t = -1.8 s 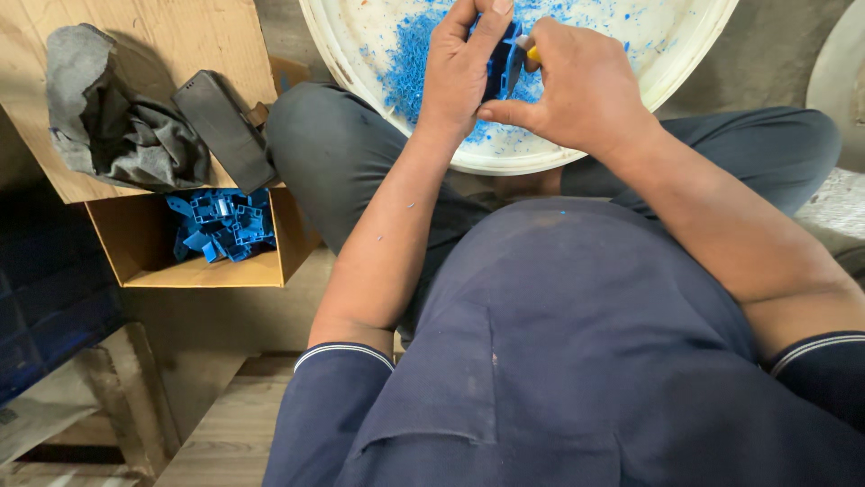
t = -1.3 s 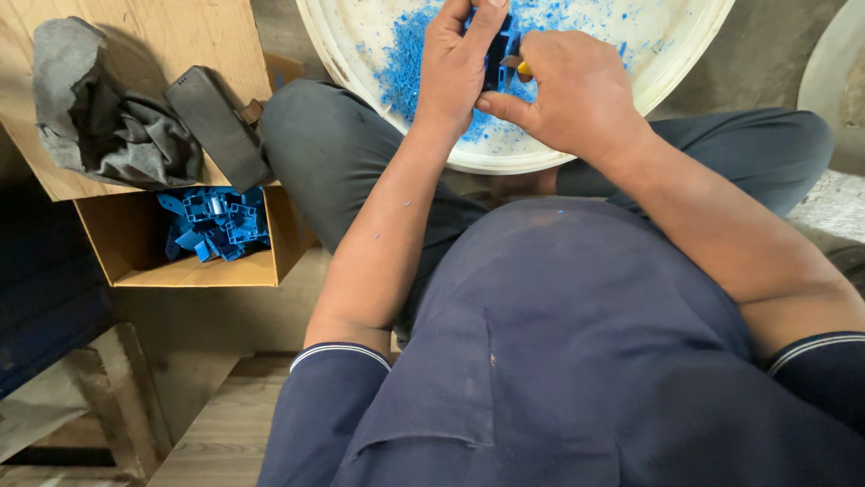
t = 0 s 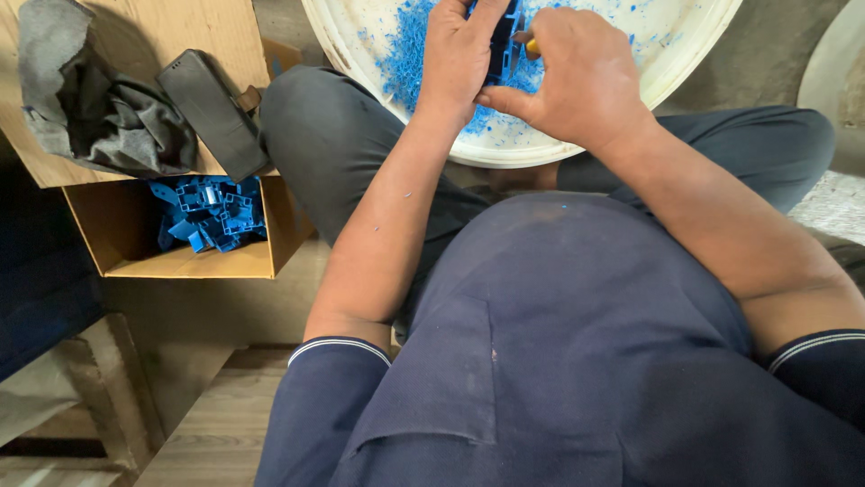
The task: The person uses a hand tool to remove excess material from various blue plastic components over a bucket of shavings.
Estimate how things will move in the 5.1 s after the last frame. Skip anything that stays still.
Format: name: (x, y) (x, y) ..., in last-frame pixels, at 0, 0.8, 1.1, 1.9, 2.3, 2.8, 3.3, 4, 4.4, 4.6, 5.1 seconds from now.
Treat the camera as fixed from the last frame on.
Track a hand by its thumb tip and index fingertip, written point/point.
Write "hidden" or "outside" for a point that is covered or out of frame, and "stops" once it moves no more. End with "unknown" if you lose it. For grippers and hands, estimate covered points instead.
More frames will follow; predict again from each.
blue plastic housing: (504, 43) (495, 43) (490, 34) (507, 28) (497, 29) (500, 58) (490, 53) (484, 44) stops
yellow utility knife: (534, 47) (528, 68) (535, 71) (546, 56) (544, 54) (523, 20) (508, 87) (529, 47) (527, 47) (529, 47) (516, 58)
left hand: outside/(511, 3) outside outside outside/(487, 2) outside outside/(492, 24) outside/(480, 9) outside outside outside outside/(478, 9)
right hand: (491, 105)/(536, 51) (487, 100)/(536, 79) (491, 87)/(542, 86) (505, 64)/(544, 72) (517, 62)/(542, 77) (533, 14)/(548, 22) (512, 78)/(527, 77) (491, 88)/(525, 53) (492, 85)/(527, 53) (493, 85)/(529, 53) (489, 90)/(520, 63)

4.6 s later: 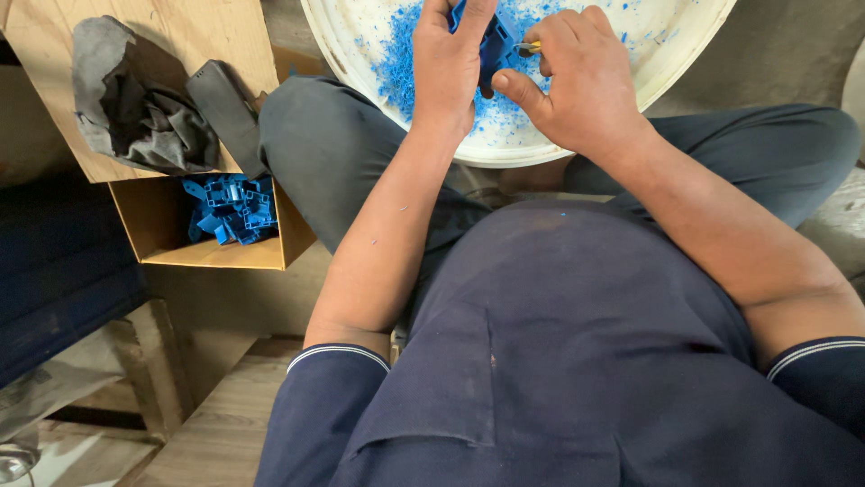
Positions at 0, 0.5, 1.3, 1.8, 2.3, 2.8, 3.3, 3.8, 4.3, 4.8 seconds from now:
blue plastic housing: (493, 43) (492, 45) (505, 61) (505, 55) (509, 58) (518, 56) (524, 34) (509, 14) outside outside
yellow utility knife: (535, 46) (523, 57) (537, 67) (538, 59) (562, 62) (575, 59) (567, 22) (595, 101) (581, 85) (535, 56)
left hand: outside outside/(485, 9) (512, 10)/(503, 20) outside/(511, 2) outside/(510, 10) (519, 5)/(511, 43) outside outside outside outside
right hand: (498, 86)/(536, 52) (495, 90)/(527, 62) (503, 106)/(547, 79) (498, 106)/(545, 75) (524, 76)/(530, 53) (549, 47)/(555, 56) (529, 29)/(550, 11) (601, 54)/(580, 26) (583, 94)/(566, 44) (538, 61)/(517, 18)

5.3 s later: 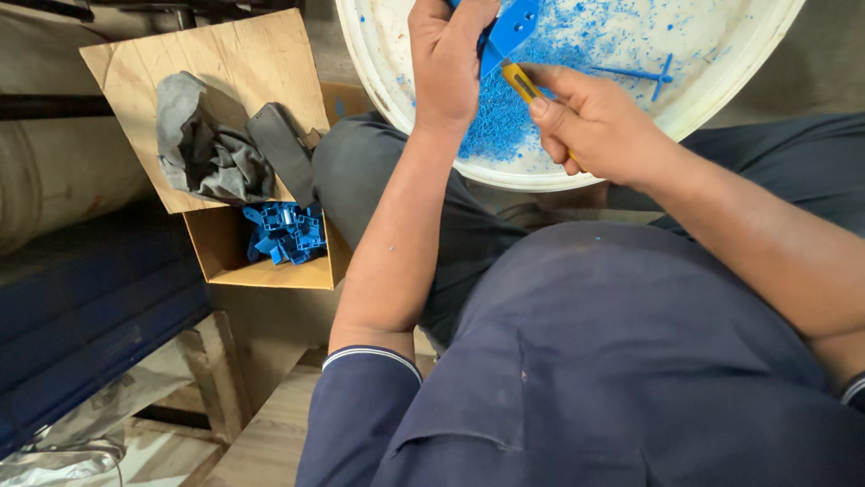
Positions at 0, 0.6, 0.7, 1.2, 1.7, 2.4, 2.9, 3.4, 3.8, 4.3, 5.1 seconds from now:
blue plastic housing: (508, 30) (508, 29) (508, 29) (511, 31) (510, 29) (549, 10) (503, 21) (511, 26) (509, 30) (518, 23) (519, 12)
yellow utility knife: (534, 97) (539, 58) (540, 59) (529, 79) (560, 74) (596, 61) (555, 75) (535, 88) (548, 82) (542, 89) (546, 80)
left hand: outside/(487, 15) outside/(484, 3) outside/(483, 3) outside/(483, 5) outside/(482, 3) outside outside outside/(499, 14) outside/(495, 10) outside/(500, 8) outside/(493, 5)
right hand: (536, 106)/(511, 76) (549, 86)/(540, 38) (550, 89)/(541, 45) (549, 103)/(535, 54) (564, 95)/(557, 54) (599, 81)/(595, 24) (560, 89)/(547, 45) (541, 105)/(522, 72) (552, 99)/(542, 52) (550, 109)/(529, 61) (550, 103)/(532, 52)

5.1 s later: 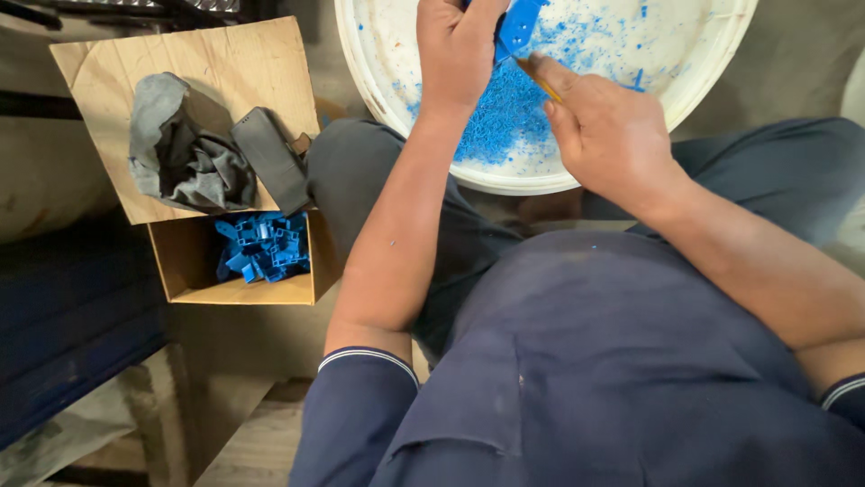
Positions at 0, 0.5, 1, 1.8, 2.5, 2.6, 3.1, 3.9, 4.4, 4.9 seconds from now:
blue plastic housing: (519, 26) (533, 37) (545, 48) (555, 44) (553, 55) (554, 51) (555, 44) (552, 35) (556, 48) (557, 49)
yellow utility knife: (546, 87) (592, 90) (627, 73) (587, 80) (574, 82) (574, 79) (569, 72) (584, 58) (578, 73) (581, 73)
right hand: (549, 108)/(534, 60) (585, 109)/(589, 81) (599, 59)/(603, 95) (597, 88)/(593, 74) (583, 95)/(590, 75) (587, 91)/(589, 69) (581, 89)/(583, 69) (591, 75)/(588, 63) (582, 87)/(586, 73) (583, 87)/(586, 74)

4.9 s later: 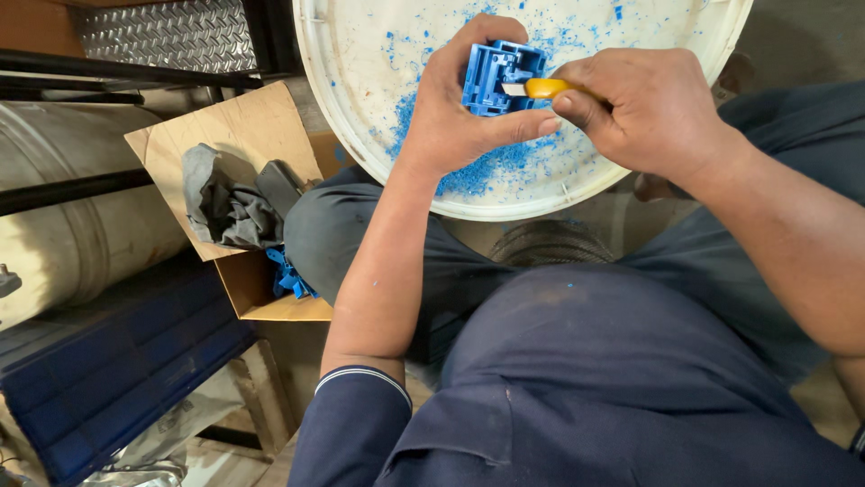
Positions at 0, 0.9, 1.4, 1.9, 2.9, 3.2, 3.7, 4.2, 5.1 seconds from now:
blue plastic housing: (504, 78) (504, 79) (509, 78) (514, 87) (515, 93) (513, 86) (517, 74) (524, 81) (507, 66)
yellow utility knife: (550, 88) (547, 88) (563, 74) (556, 83) (553, 90) (548, 81) (557, 68) (548, 74) (561, 67)
left hand: (555, 125)/(527, 49) (559, 113)/(526, 52) (543, 98)/(518, 38) (539, 103)/(529, 49) (539, 112)/(531, 60) (548, 105)/(523, 52) (575, 95)/(525, 38) (582, 92)/(533, 43) (565, 97)/(518, 35)
right hand: (553, 105)/(559, 87) (557, 102)/(560, 87) (575, 79)/(573, 82) (565, 86)/(577, 92) (560, 97)/(561, 96) (557, 92)/(548, 65) (579, 74)/(573, 79) (575, 84)/(563, 80) (572, 84)/(568, 72)

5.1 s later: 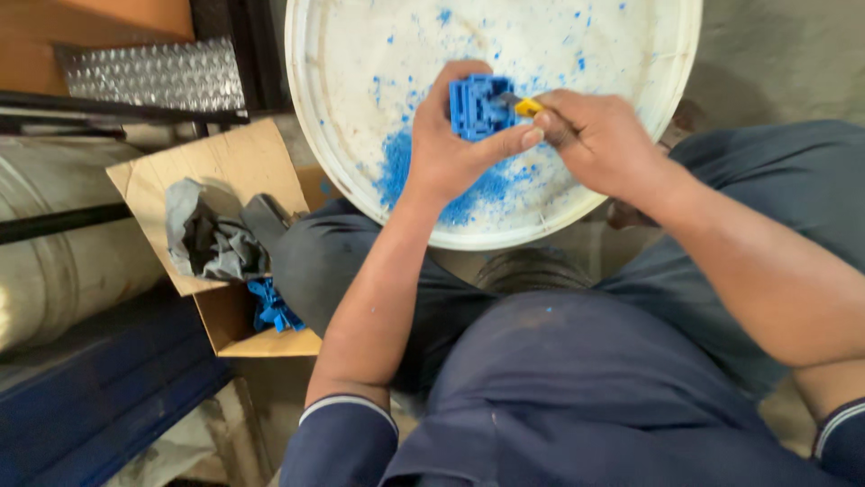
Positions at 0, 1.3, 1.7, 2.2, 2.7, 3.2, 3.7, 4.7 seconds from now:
blue plastic housing: (482, 107) (498, 117) (491, 115) (491, 120) (489, 114) (490, 114) (493, 123) (492, 110)
yellow utility knife: (531, 108) (524, 123) (532, 118) (528, 128) (523, 122) (527, 124) (524, 135) (555, 102)
left hand: (535, 134)/(491, 81) (540, 146)/(510, 87) (524, 148)/(505, 89) (524, 159)/(507, 98) (534, 142)/(502, 87) (537, 146)/(502, 83) (532, 156)/(511, 91) (536, 150)/(503, 72)
right hand: (541, 123)/(538, 112) (537, 130)/(534, 127) (538, 122)/(535, 120) (526, 143)/(537, 121) (536, 137)/(532, 119) (535, 128)/(534, 125) (531, 142)/(540, 136) (560, 117)/(554, 109)

